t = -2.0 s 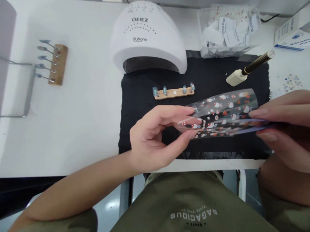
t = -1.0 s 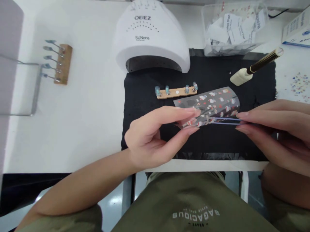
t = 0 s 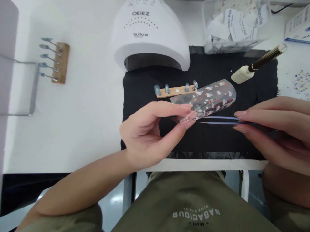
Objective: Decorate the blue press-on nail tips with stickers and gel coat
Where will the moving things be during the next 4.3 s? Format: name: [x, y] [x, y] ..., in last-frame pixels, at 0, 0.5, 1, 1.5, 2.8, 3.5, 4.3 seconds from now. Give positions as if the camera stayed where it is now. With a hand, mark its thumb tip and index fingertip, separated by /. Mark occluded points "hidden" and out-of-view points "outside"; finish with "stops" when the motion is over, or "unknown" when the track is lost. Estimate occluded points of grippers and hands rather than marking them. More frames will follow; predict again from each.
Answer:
left hand: [194, 121]/[193, 112] [194, 122]/[200, 112] [190, 122]/[201, 115] [195, 120]/[200, 114] [191, 121]/[189, 106] [191, 122]/[190, 113] [188, 122]/[191, 115]
right hand: [241, 128]/[233, 120] [237, 133]/[230, 122] [241, 128]/[232, 121] [243, 128]/[233, 121] [234, 129]/[230, 120] [237, 136]/[228, 122] [238, 134]/[230, 121]

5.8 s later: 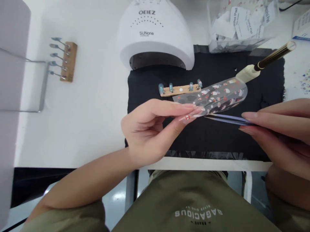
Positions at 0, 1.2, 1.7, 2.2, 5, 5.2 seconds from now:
clear nail sticker sheet: [214, 99] [213, 102] [213, 102] [213, 106] [216, 115] [215, 113]
purple tweezers: [238, 121] [238, 125] [237, 125] [240, 125] hidden [276, 160]
left hand: [193, 119]/[197, 112] [194, 123]/[213, 113] [194, 127]/[214, 118] [198, 121]/[208, 110] [208, 137]/[218, 131] [206, 133]/[218, 131]
right hand: [247, 137]/[240, 115] [248, 145]/[243, 120] [248, 145]/[238, 121] [239, 132]/[238, 124] unknown

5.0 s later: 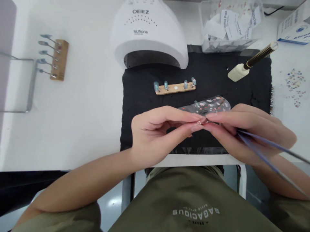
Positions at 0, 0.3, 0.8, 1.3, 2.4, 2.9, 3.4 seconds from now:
clear nail sticker sheet: [207, 108] [206, 107] [202, 106] [200, 107] [198, 94] [200, 95] [201, 95]
purple tweezers: hidden [260, 146] [257, 145] [256, 144] [239, 102] [237, 112] [238, 112]
left hand: [201, 130]/[208, 121] [199, 126]/[209, 122] [196, 128]/[215, 130] [196, 130]/[212, 138] [192, 115]/[195, 104] [194, 122]/[200, 105] [196, 121]/[202, 102]

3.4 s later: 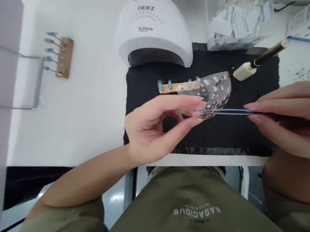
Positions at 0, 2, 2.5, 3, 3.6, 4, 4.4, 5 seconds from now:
clear nail sticker sheet: [208, 94] [210, 101] [212, 102] [209, 107] [202, 119] [152, 129] [123, 125] [123, 125]
purple tweezers: [245, 112] [242, 116] [242, 117] [251, 118] [260, 93] [265, 89] [254, 90] [249, 90]
small white cartoon sticker: hidden hidden hidden [216, 122] [223, 84] [228, 76] [221, 78] [217, 80]
left hand: [202, 121]/[210, 102] [198, 116]/[224, 120] [197, 113]/[222, 107] [201, 116]/[210, 94] [187, 105]/[196, 84] [137, 124]/[136, 110] [118, 111]/[112, 98] [193, 115]/[191, 106]
right hand: [247, 120]/[246, 107] [250, 133]/[246, 116] [255, 123]/[260, 107] [254, 129]/[259, 117] [265, 97]/[275, 95] [273, 93]/[274, 97] [259, 94]/[260, 96] [258, 95]/[257, 97]

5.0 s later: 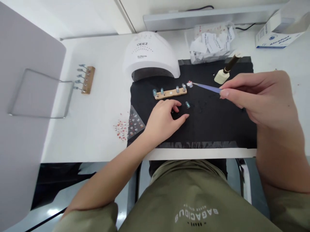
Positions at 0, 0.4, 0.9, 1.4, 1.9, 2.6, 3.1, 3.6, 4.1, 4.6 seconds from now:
purple tweezers: [214, 89] [216, 89] [214, 91] [214, 91] [208, 95] [200, 101] [199, 101] [199, 100] [198, 102] [198, 103]
small white cartoon sticker: [190, 84] [191, 84] [189, 87] [189, 87] [185, 92] [180, 98] [179, 98] [179, 97] [178, 98] [177, 100]
blue nail tip on a metal stand: [187, 104] [188, 104] [188, 104] [184, 110] [171, 90] [170, 94] stops
left hand: [184, 115]/[181, 107] [185, 109]/[185, 106] [185, 108]/[187, 106] [183, 115]/[185, 112] [179, 96]/[174, 94] [176, 100]/[178, 97] stops
right hand: [221, 92]/[219, 93] [225, 91]/[222, 95] [220, 93]/[220, 98] [221, 92]/[221, 97] [211, 97]/[212, 98] [202, 103]/[202, 103] [202, 102]/[203, 103] [203, 101]/[203, 104] [202, 103]/[202, 105] [202, 104]/[200, 106]

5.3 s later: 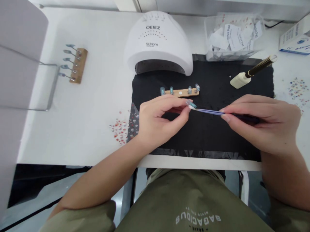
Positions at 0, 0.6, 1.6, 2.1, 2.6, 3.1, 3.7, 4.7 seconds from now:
purple tweezers: [217, 113] [216, 114] [213, 117] [222, 109] [218, 111] [216, 111] [215, 111] [219, 109]
small white cartoon sticker: [191, 107] [191, 109] [190, 112] [194, 101] [194, 104] stops
left hand: [188, 108]/[193, 109] [191, 110]/[193, 114] [192, 112]/[191, 119] [189, 107]/[196, 108] [189, 106]/[199, 106] [188, 105]/[195, 104] stops
right hand: [221, 115]/[217, 117] [221, 118]/[216, 118] [219, 119]/[213, 122] [229, 113]/[229, 113] [220, 114]/[222, 113] [217, 113]/[219, 114] [217, 114]/[218, 115] [224, 115]/[221, 114]

